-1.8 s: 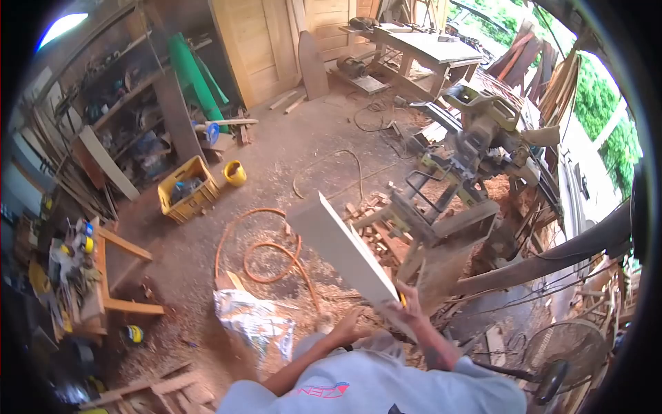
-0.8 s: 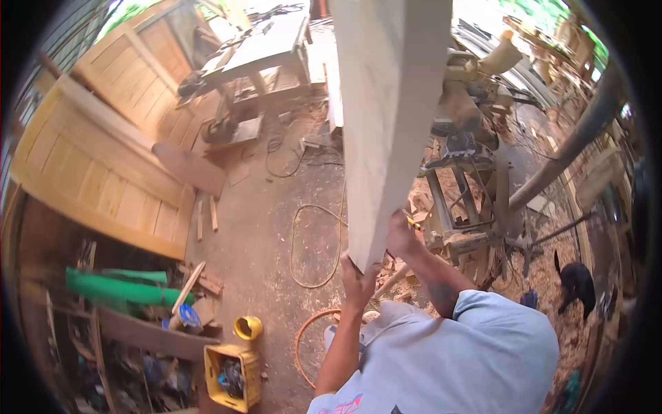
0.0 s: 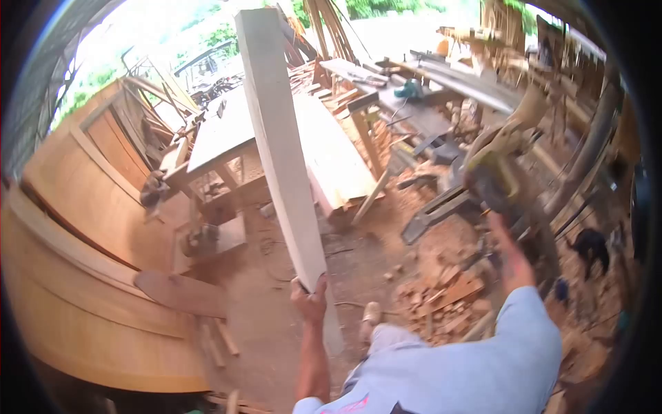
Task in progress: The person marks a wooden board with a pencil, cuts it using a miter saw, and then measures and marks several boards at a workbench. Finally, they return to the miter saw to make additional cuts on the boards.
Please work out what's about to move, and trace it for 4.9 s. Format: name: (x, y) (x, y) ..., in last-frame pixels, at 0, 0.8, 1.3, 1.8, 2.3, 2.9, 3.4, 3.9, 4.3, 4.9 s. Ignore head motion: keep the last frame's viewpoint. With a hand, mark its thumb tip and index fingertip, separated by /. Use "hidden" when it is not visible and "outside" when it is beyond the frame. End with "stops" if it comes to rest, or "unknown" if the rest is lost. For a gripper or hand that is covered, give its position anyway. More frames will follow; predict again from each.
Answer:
long pale wooden boards (stacked pair): (288, 176) (339, 136) (381, 135) (388, 147) (409, 146) (416, 122) (421, 125) (422, 125) (421, 127) (423, 133)
yellow pencil: hidden hidden hidden hidden (425, 182) (453, 155) (460, 163) (461, 160) (463, 159) (450, 151)
left hand: (323, 275)/(310, 277) (313, 175)/(314, 179) (336, 140)/(334, 144) (360, 125)/(356, 123) (396, 117)/(393, 120) (382, 107)/(394, 102) (383, 107)/(393, 103) (383, 104)/(392, 104) (381, 105)/(394, 104) (431, 140)/(426, 136)
right hand: (481, 205)/(488, 196) (477, 186)/(493, 180) (504, 239)/(508, 241) (471, 268)/(476, 273) (431, 182)/(436, 181) (448, 157)/(459, 147) (457, 163)/(469, 155) (460, 163)/(468, 153) (464, 162)/(468, 155) (445, 151)/(464, 154)

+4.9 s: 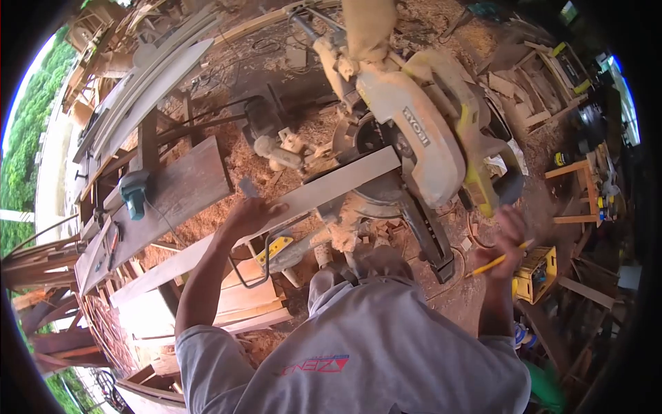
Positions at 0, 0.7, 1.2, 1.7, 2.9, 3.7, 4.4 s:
long pale wooden boards (stacked pair): (261, 218) (272, 213) (277, 208) (280, 211) (282, 206) (272, 212) (281, 206)
yellow pencil: (496, 261) (576, 135) (579, 130) (575, 143) (545, 177) (551, 160) (550, 157)
Ryobi miter saw head with green handle: (426, 129) (452, 87) (454, 80) (444, 83) (438, 109) (444, 107) (443, 111)
left hand: (284, 211)/(262, 213) (290, 200)/(268, 214) (324, 189)/(300, 181) (288, 221)/(275, 199) (325, 199)/(301, 172) (312, 208)/(304, 194) (309, 208)/(301, 198)
right hand: (467, 257)/(498, 234) (550, 100)/(561, 72) (551, 100)/(561, 68) (552, 127)/(560, 97) (519, 158)/(522, 129) (540, 171)/(524, 119) (534, 173)/(533, 138)

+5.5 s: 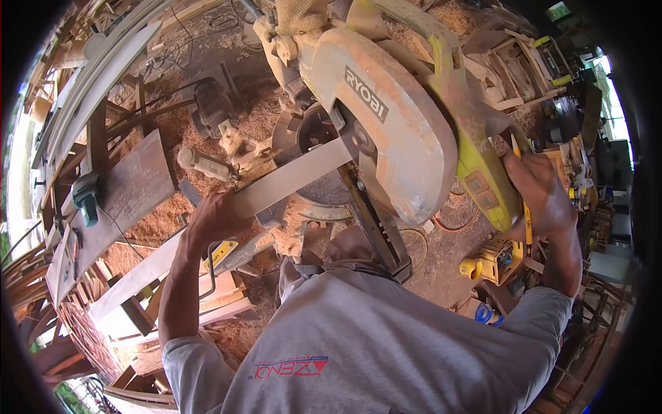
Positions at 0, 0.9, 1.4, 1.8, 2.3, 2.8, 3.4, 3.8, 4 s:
yellow pencil: (524, 202) (524, 200) (523, 199) (523, 201) (510, 211) (495, 216) (477, 218) (463, 215) (461, 252)
Ryobi miter saw head with green handle: (401, 122) (401, 122) (400, 122) (401, 122) (393, 121) (388, 124) (380, 127) stops
right hand: (510, 213)/(506, 159) (511, 219)/(505, 156) (511, 216)/(504, 156) (508, 214)/(503, 159) (493, 211)/(496, 167) (480, 212)/(482, 183) (472, 205)/(466, 184) (456, 207)/(456, 191) (435, 232)/(462, 205)

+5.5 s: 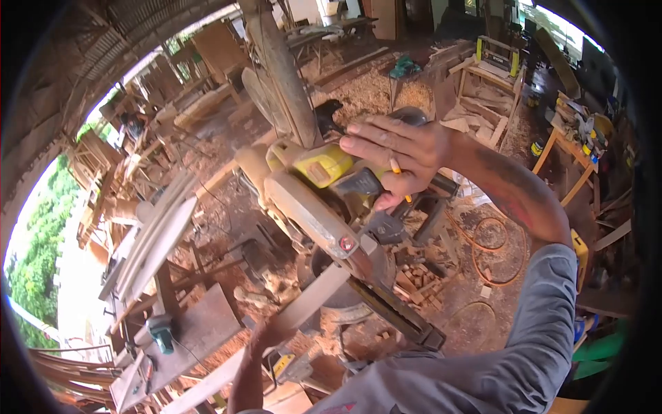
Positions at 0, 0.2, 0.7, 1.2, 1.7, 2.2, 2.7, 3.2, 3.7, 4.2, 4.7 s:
long pale wooden boards (stacked pair): (274, 331) (274, 328) (269, 332) (273, 328) (271, 330) (277, 326) (279, 325) (277, 324) (259, 343) (238, 363) (243, 380)
yellow pencil: (400, 178) (382, 154) (375, 166) (392, 268) (380, 259) (445, 302) (357, 269) (453, 311) (443, 327) (415, 371) (420, 387)
Ryobi miter saw head with green handle: (326, 197) (311, 185) (309, 189) (314, 200) stops
left hand: (295, 328)/(288, 319) (294, 328)/(289, 317) (293, 328)/(289, 313) (293, 330)/(289, 319) (292, 330)/(287, 319) (294, 329)/(288, 322) (296, 328)/(288, 322) (293, 328)/(281, 315) (240, 375)/(247, 371) (233, 353)/(238, 349) (244, 371)/(248, 367)
right hand: (377, 199)/(398, 161) (358, 174)/(378, 141) (353, 192)/(374, 151) (379, 270)/(393, 252) (372, 257)/(379, 244) (435, 301)/(447, 302) (354, 264)/(362, 259) (445, 305)/(452, 308) (430, 319)/(436, 317) (399, 363)/(408, 362) (401, 374)/(415, 377)

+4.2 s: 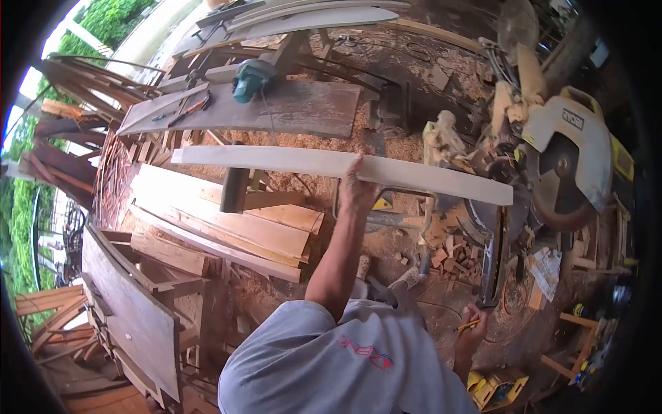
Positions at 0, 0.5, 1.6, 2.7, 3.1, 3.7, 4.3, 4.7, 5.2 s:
long pale wooden boards (stacked pair): (346, 166) (335, 186) (478, 215) (404, 272) (458, 243) (446, 201) (424, 185) (430, 188) (406, 178)
yellow pencil: (469, 325) (476, 342) (513, 364) hidden hidden (522, 233) (526, 230) (528, 228) (530, 226)
left hand: (357, 153)/(359, 154) (355, 180)/(353, 179) (438, 338)/(434, 305) (289, 272)/(285, 226) (316, 226)/(317, 197) (309, 200)/(305, 172) (303, 180)/(293, 160) (292, 185)/(277, 164) (299, 170)/(282, 155)
right hand: (467, 307)/(471, 313) (479, 319)/(482, 332) (500, 373)/(536, 312) (538, 295)/(532, 276) (547, 272)/(540, 249) (536, 222)/(526, 213) (539, 231)/(528, 233) (532, 217)/(537, 212) (528, 213)/(532, 209)

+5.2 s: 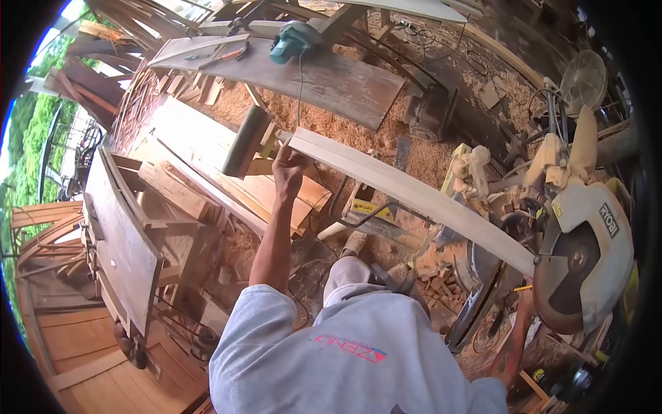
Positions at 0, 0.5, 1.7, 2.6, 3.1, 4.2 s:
long pale wooden boards (stacked pair): (419, 197) (420, 200) (443, 209) (438, 204) (446, 209) (449, 209)
yellow pencil: (523, 288) (524, 290) (505, 278) hidden (542, 395) (543, 398)
Ryobi miter saw head with green handle: (584, 248) (584, 248) (584, 248) (588, 260) (550, 289) (546, 292)
left hand: (311, 156)/(298, 134) (308, 158)/(301, 143) (420, 210)/(425, 184) (450, 225)/(460, 198) (454, 231)/(467, 210) (451, 227)/(458, 205)

